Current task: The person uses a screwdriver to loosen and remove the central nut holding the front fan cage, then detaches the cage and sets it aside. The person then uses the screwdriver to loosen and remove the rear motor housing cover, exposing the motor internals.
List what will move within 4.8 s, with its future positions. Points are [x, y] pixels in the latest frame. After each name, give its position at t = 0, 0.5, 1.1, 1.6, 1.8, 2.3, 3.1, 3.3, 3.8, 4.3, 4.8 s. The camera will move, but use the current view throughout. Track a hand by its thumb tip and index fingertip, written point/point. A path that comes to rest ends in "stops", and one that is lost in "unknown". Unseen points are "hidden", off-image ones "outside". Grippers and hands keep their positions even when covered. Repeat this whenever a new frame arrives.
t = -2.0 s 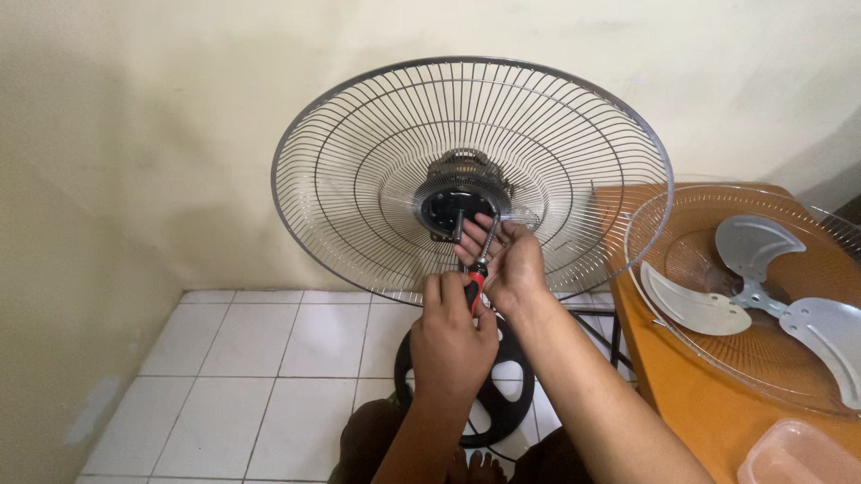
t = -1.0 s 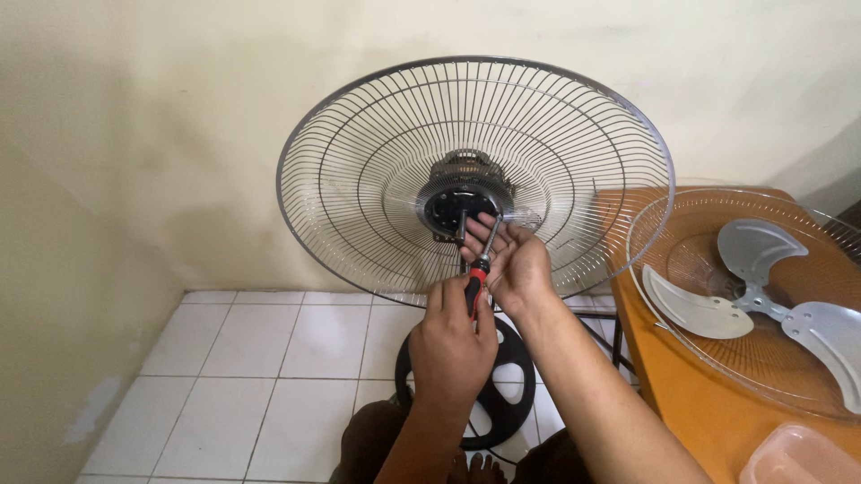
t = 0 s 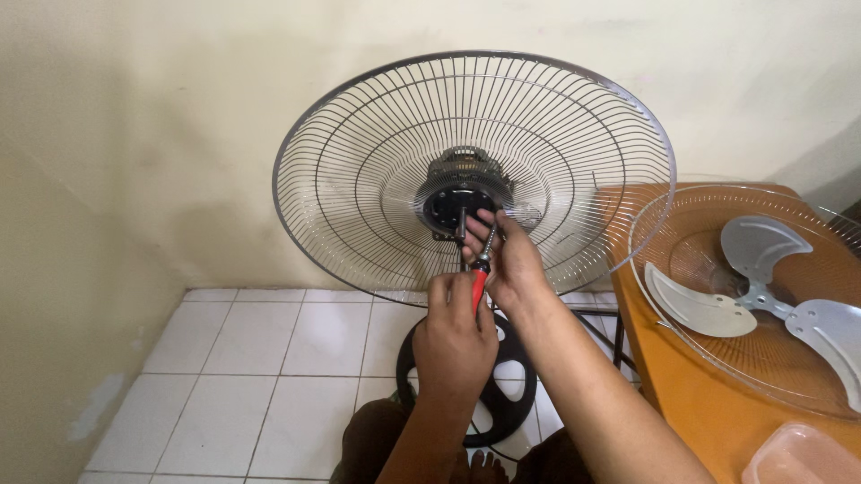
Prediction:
red and black screwdriver: [482, 268] [483, 267] [483, 269] [492, 293] [526, 327] [664, 409] [783, 450] [788, 445] [778, 457] [751, 449] [744, 439]
small metal screw: hidden hidden hidden [511, 231] [559, 259] [756, 357] outside outside hidden hidden hidden
left hand: [484, 304]/[472, 280] [487, 307]/[475, 281] [485, 309]/[473, 285] [490, 331]/[480, 310] [520, 368]/[508, 345] [649, 440]/[635, 408] [764, 473]/[752, 450] [768, 465]/[757, 446] [753, 463]/[759, 452] [736, 457]/[732, 447] [728, 448]/[726, 438]
right hand: [503, 215]/[479, 213] [504, 216]/[480, 215] [502, 218]/[479, 220] [520, 233]/[494, 232] [570, 259]/[540, 260] [767, 367]/[721, 348] outside outside outside outside outside/[851, 470]

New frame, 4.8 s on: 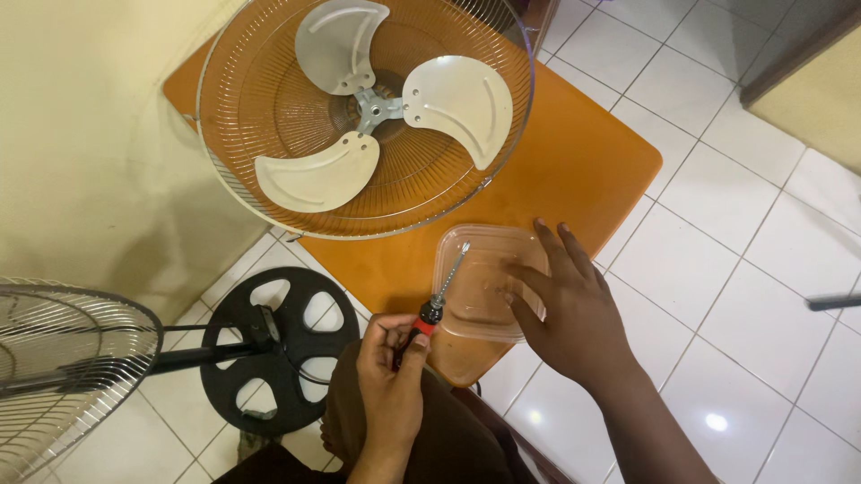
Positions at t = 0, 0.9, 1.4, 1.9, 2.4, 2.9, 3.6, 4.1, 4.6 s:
red and black screwdriver: [432, 311] [237, 425] outside outside outside outside outside outside outside
standing fan with wire rear cage: [34, 370] [34, 370] [34, 370] [34, 370] outside outside outside outside outside
left hand: [424, 335]/[419, 324] [245, 450]/[243, 419] outside outside outside outside outside outside outside
right hand: [512, 299]/[508, 271] [432, 343]/[439, 276] outside outside outside outside outside [78, 465]/[39, 431] [119, 402]/[104, 338]

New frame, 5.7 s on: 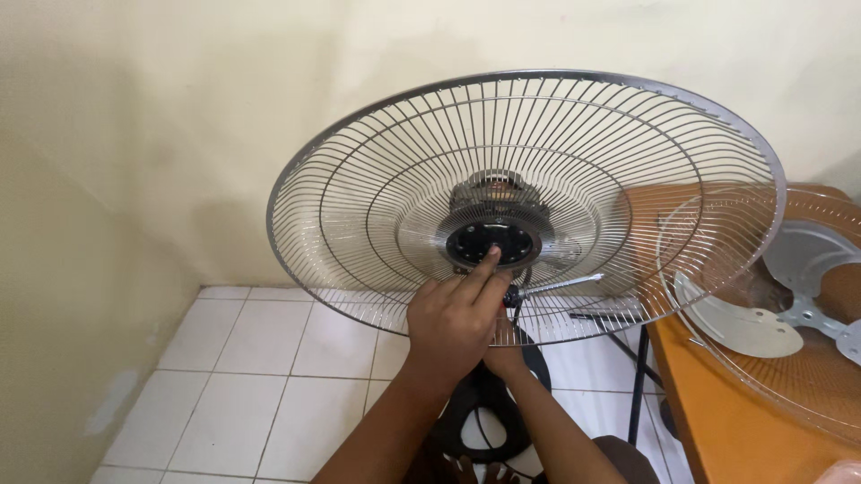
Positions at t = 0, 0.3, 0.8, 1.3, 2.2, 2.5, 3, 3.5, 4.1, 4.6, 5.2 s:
red and black screwdriver: [513, 296] [514, 302] [507, 303] [487, 309] [463, 311] [484, 310] [477, 298] [426, 331] [428, 329] [437, 322] [440, 315]
standing fan with wire rear cage: [494, 235] [493, 239] [499, 241] [501, 248] [496, 243] [496, 245] [500, 243] [487, 242] [484, 238] [480, 240] [477, 244]
left hand: [497, 286]/[502, 271] [496, 299]/[500, 281] [485, 314]/[500, 292] [483, 323]/[501, 267] [489, 300]/[484, 268] [507, 309]/[508, 272] [505, 301]/[501, 266] [454, 332]/[461, 321] [432, 355]/[415, 320] [440, 356]/[429, 318] [446, 346]/[433, 316]
right hand: [466, 328]/[487, 296] [468, 331]/[485, 303] [493, 415]/[487, 396] [523, 322]/[520, 268] [503, 298]/[489, 276] [504, 302]/[494, 284] [500, 298]/[494, 278] [486, 296]/[468, 284] [454, 302]/[463, 280] [447, 308]/[448, 274] [442, 317]/[441, 269]

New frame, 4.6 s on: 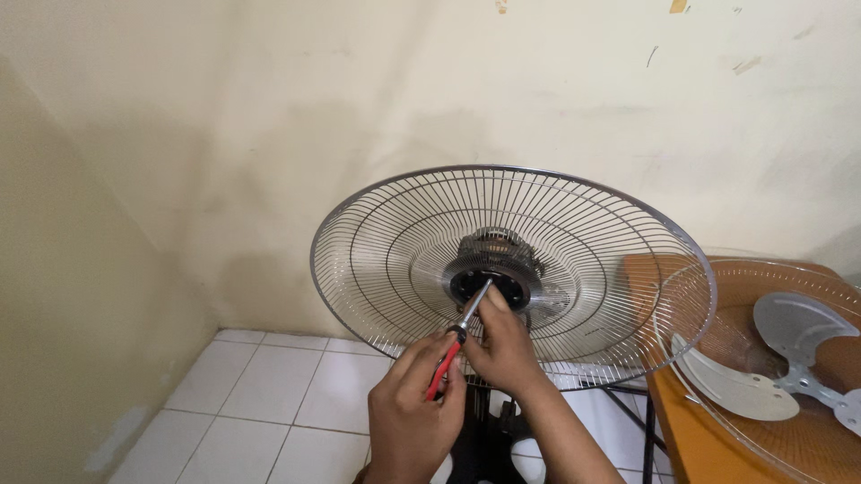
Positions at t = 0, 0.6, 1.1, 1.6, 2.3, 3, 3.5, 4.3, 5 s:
red and black screwdriver: [456, 333] [459, 329] [464, 330] [471, 331] [469, 336] [467, 336] [468, 337] [470, 332] [476, 331]
left hand: [457, 361]/[451, 329] [462, 354]/[453, 329] [466, 359]/[459, 332] [471, 366]/[469, 342] [466, 383]/[468, 369] [467, 381]/[467, 366] [470, 383]/[470, 371] [473, 373]/[465, 360] [485, 375]/[464, 358]
right hand: [463, 334]/[465, 305] [458, 340]/[460, 300] [456, 341]/[463, 316] [447, 333]/[463, 314] [442, 335]/[464, 290] [442, 333]/[473, 288] [441, 333]/[474, 280] [443, 335]/[475, 277] [446, 330]/[473, 273]

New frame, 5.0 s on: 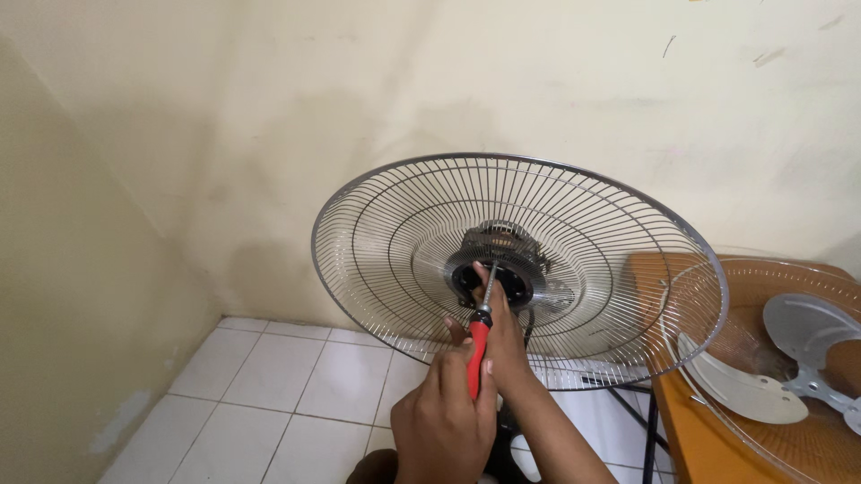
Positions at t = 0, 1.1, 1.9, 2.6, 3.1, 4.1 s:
left hand: [488, 364]/[468, 347] [484, 364]/[454, 348] [475, 365]/[457, 332] [480, 370]/[456, 334] [480, 383]/[460, 346] [485, 381]/[458, 348]
right hand: [450, 320]/[479, 263] [448, 327]/[483, 265] [444, 323]/[511, 268] [444, 322]/[510, 268] [446, 319]/[512, 269] [449, 315]/[481, 265]

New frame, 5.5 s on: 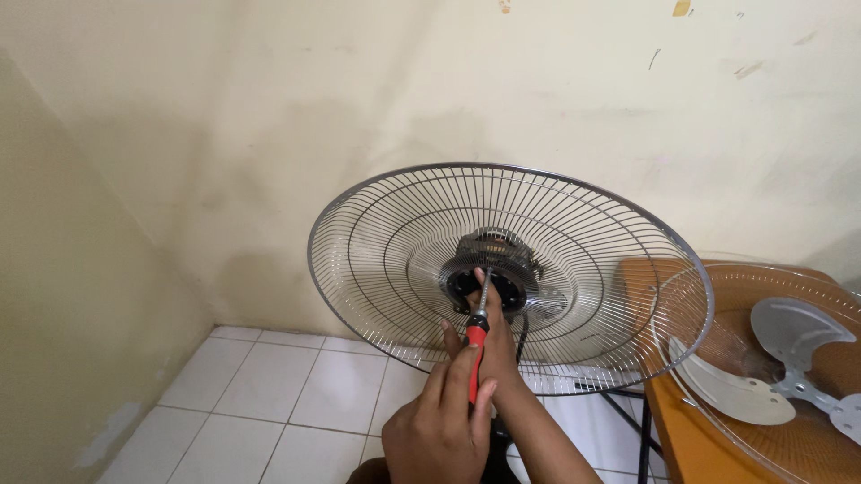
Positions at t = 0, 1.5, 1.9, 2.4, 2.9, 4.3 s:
left hand: [493, 381]/[466, 344] [472, 392]/[444, 347] [476, 384]/[464, 341] [477, 386]/[459, 341] [473, 386]/[461, 347] [473, 386]/[445, 346]

